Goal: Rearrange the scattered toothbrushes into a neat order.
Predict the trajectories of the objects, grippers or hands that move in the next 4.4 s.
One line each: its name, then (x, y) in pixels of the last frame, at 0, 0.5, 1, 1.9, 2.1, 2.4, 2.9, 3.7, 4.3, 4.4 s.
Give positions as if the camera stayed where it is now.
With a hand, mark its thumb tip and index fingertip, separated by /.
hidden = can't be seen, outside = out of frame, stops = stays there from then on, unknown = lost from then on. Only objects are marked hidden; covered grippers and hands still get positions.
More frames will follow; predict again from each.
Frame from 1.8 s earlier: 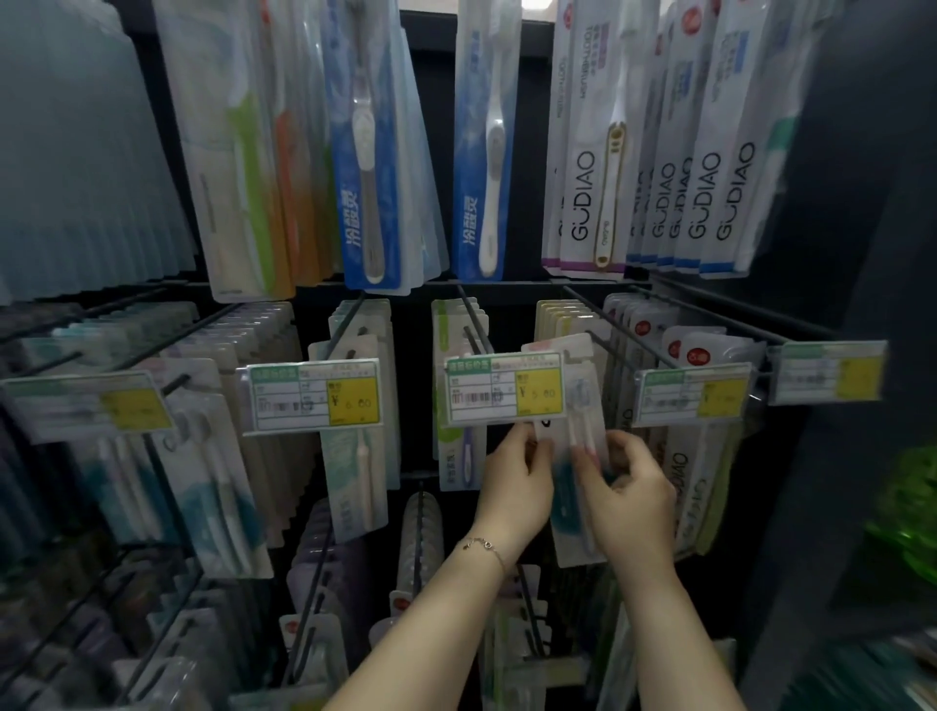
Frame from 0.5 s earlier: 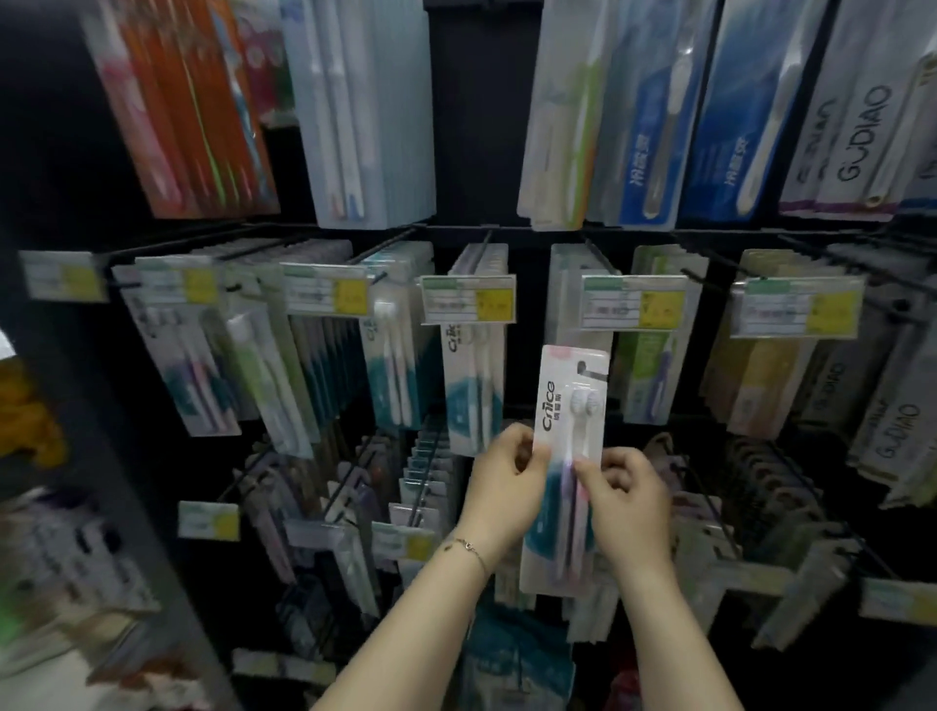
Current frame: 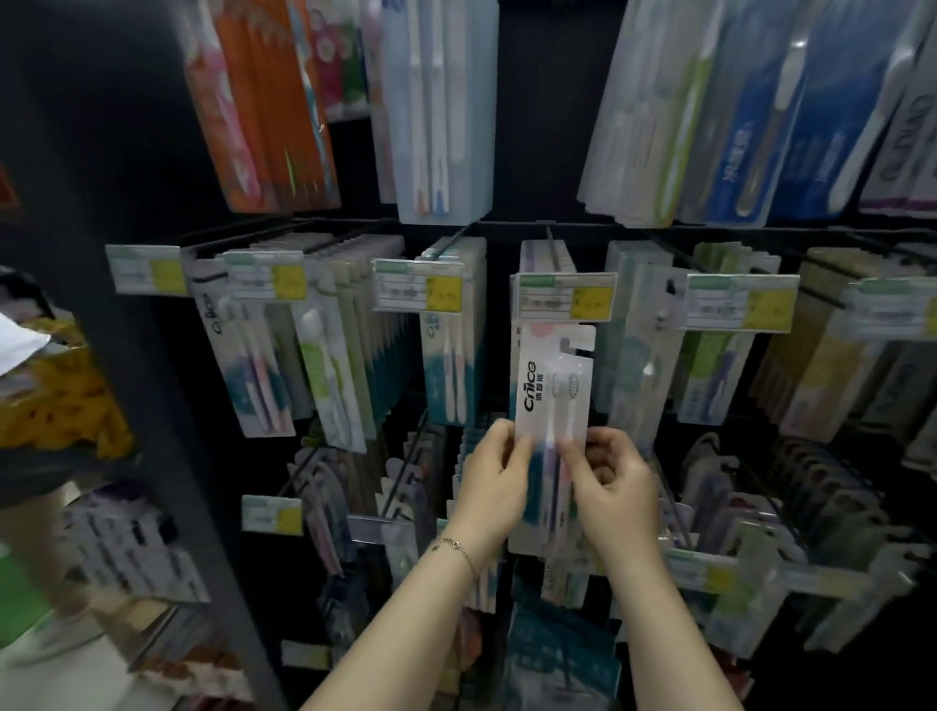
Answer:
Crico twin pack with purple and pink toothbrushes: (550, 440) (457, 427) (340, 416) (249, 378) (257, 379) (247, 371) (236, 351) stops
left hand: (526, 431)/(529, 449) (426, 421)/(441, 434) (313, 419)/(327, 440) (227, 382)/(240, 390) (234, 372)/(243, 374) (223, 383)/(219, 379) (223, 438)/(213, 408) (326, 564)/(328, 558) (385, 574)/(385, 536) (388, 559)/(387, 524)
right hand: (564, 436)/(573, 438) (469, 430)/(474, 412) (346, 421)/(346, 413) (244, 361)/(257, 352) (259, 362)/(266, 365) (248, 370)/(256, 380) (259, 428)/(272, 411) (347, 559)/(347, 552) (406, 580)/(427, 549) (412, 566)/(425, 545)

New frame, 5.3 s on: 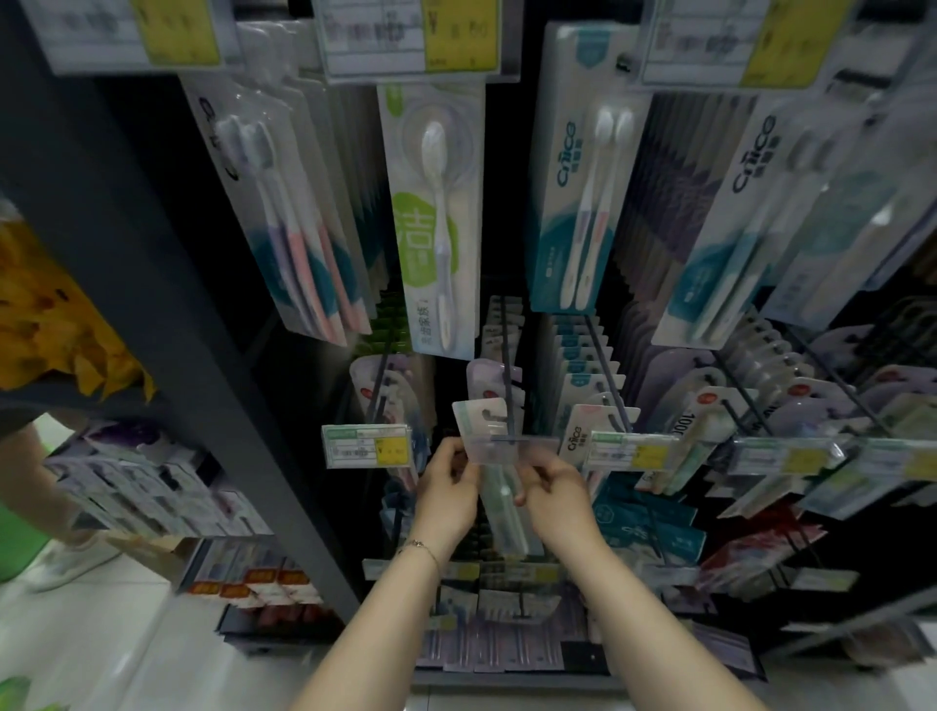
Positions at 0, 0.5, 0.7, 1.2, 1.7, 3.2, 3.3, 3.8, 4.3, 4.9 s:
single mint-green toothbrush pack: (498, 476) (476, 508) (474, 534) (540, 541) (702, 485) outside outside (896, 204) stops
left hand: (479, 451)/(485, 446) (461, 480)/(463, 487) (458, 502)/(464, 508) (522, 535)/(533, 531) (645, 465)/(661, 458) (902, 240)/(911, 219) (901, 246)/(912, 224) (809, 285)/(821, 264) (838, 405)/(837, 388) (806, 516)/(801, 504)
right hand: (530, 472)/(513, 457) (493, 486)/(490, 502) (492, 514)/(492, 530) (561, 536)/(552, 533) (699, 462)/(699, 463) outside outside (923, 297)/(926, 293) (919, 399)/(921, 403) (884, 515)/(876, 527)

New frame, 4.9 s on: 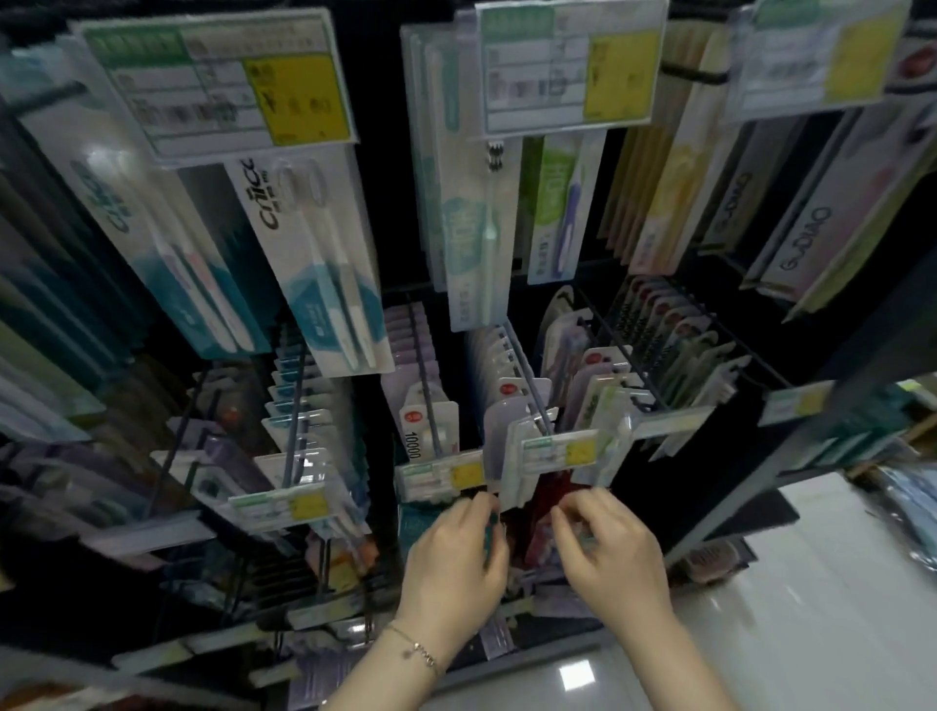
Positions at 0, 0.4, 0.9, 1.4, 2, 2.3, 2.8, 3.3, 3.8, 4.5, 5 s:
single pale pink toothbrush pack: (520, 462) (520, 462) (516, 470) (519, 485) (495, 539) (490, 556) (519, 537) (522, 418) (480, 311) (501, 267) (486, 245)
left hand: (504, 522)/(504, 509) (507, 498)/(503, 471) (497, 490)/(508, 466) (497, 484)/(499, 489) (475, 538)/(484, 527) (468, 553)/(476, 547) (493, 537)/(495, 548) (499, 418)/(502, 415) (478, 362)/(489, 359) (481, 291)/(497, 275) (461, 295)/(461, 265)
right hand: (560, 509)/(561, 519) (556, 481)/(557, 474) (548, 472)/(536, 467) (540, 472)/(540, 483) (512, 524)/(508, 529) (508, 540)/(510, 547) (536, 530)/(535, 538) (552, 450)/(542, 467) (532, 334)/(515, 345) (541, 272)/(528, 289) (522, 280)/(511, 296)

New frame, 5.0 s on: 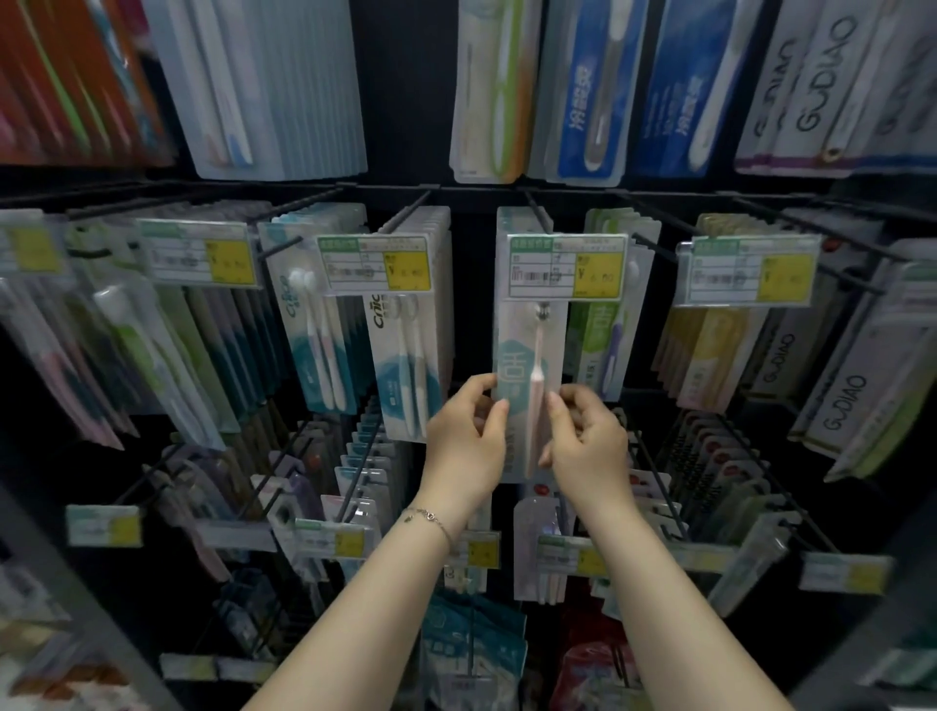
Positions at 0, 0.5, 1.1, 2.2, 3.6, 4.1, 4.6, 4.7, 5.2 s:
lilac twin toothbrush pack: (537, 550) (537, 550) (537, 550) (542, 562) (515, 618) (503, 673) (485, 647) (468, 633) (407, 624)
left hand: (503, 393)/(507, 371) (503, 457)/(503, 443) (516, 598)/(511, 584) (532, 581)/(518, 531) (490, 614)/(496, 615) (478, 663)/(478, 667) (457, 634)/(459, 643) (440, 632)/(439, 638) (380, 624)/(385, 630)
right hand: (553, 390)/(541, 401) (557, 463)/(560, 468) (554, 600)/(570, 600) (566, 572)/(566, 545) (540, 608)/(537, 625) (529, 667)/(521, 677) (518, 639)/(503, 641) (503, 633)/(487, 634) (433, 618)/(421, 622)

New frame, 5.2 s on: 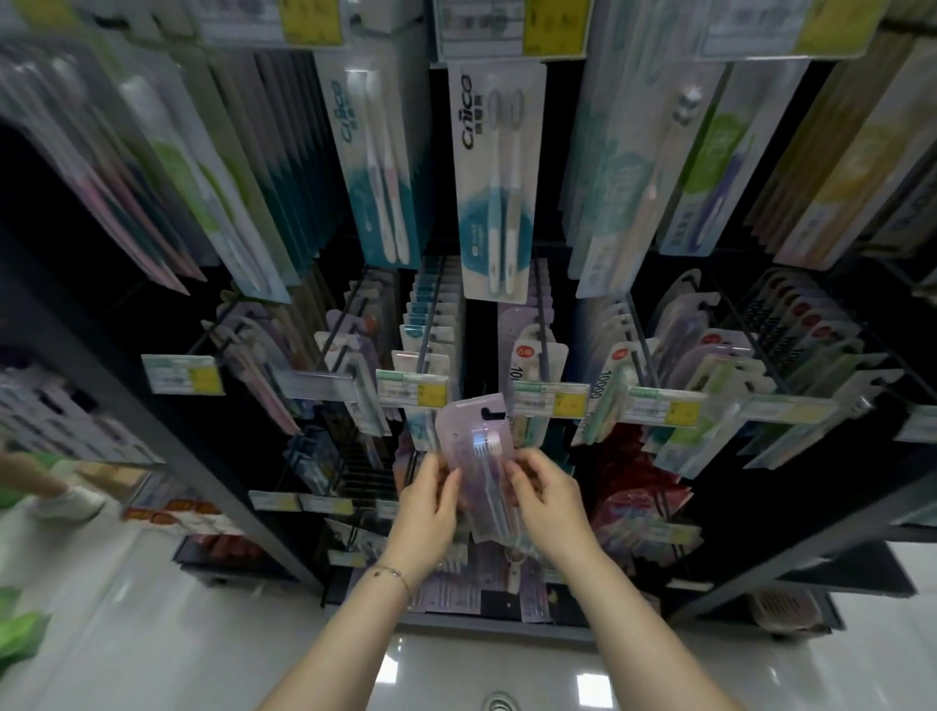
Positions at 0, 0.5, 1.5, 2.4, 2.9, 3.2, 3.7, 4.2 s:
lilac twin toothbrush pack: (482, 469) (504, 449) (532, 433) (534, 437) (531, 449) (529, 466) (569, 487) (588, 481)
left hand: (456, 469)/(462, 474) (485, 450)/(485, 452) (496, 409)/(498, 394) (508, 405)/(505, 378) (482, 414)/(490, 403) (499, 400)/(504, 382) (519, 367)/(517, 355) (524, 364)/(529, 371)
right hand: (507, 465)/(497, 468) (529, 441)/(520, 441) (563, 428)/(555, 427) (569, 435)/(561, 439) (560, 437)/(558, 453) (558, 456)/(550, 459) (598, 477)/(592, 481) (613, 475)/(607, 480)

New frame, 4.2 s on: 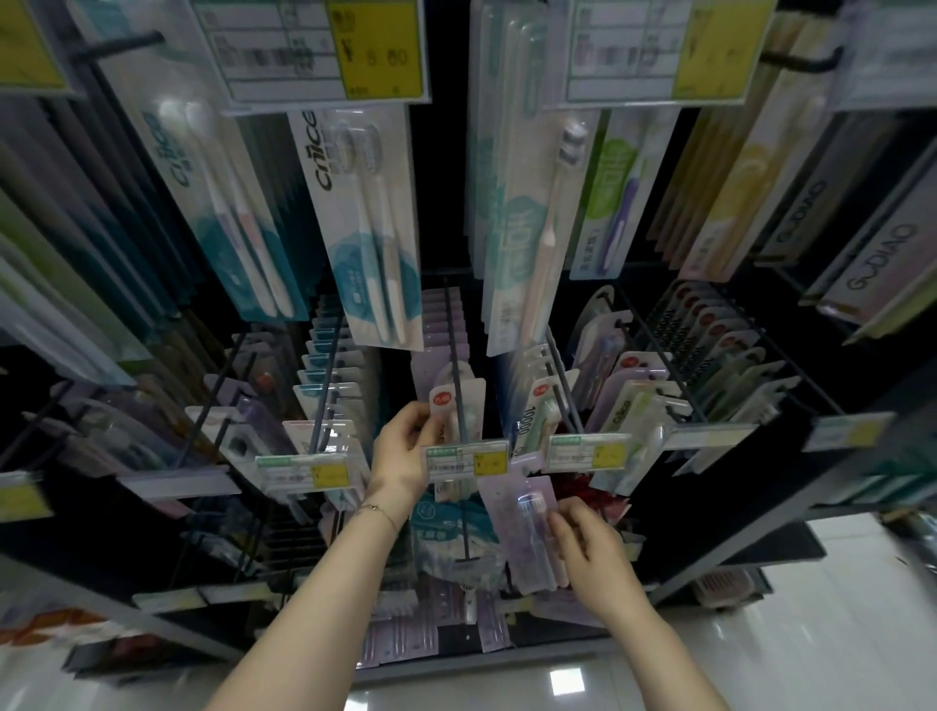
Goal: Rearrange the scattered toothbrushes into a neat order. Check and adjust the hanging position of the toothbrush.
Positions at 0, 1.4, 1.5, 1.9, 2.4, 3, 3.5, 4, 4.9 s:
lilac twin toothbrush pack: (526, 528) (601, 562) (609, 555) (651, 531) (658, 534) (703, 543) (757, 551) (818, 561) (824, 560)
white Gudiao twin toothbrush pack: (457, 432) (490, 545) (496, 542) (530, 539) (560, 544) (583, 535) (676, 506) (745, 473) (753, 478)
left hand: (445, 409)/(451, 416) (476, 495)/(487, 510) (482, 492)/(493, 507) (520, 493)/(529, 510) (550, 496)/(560, 513) (581, 485)/(588, 503) (682, 461)/(689, 476) (752, 426)/(753, 447) (752, 433)/(768, 443)
right hand: (551, 516)/(544, 526) (630, 553)/(622, 571) (638, 548)/(630, 564) (678, 517)/(672, 533) (683, 517)/(677, 531) (730, 533)/(732, 551) (791, 547)/(784, 559) (853, 566)/(849, 580) (859, 562)/(850, 573)

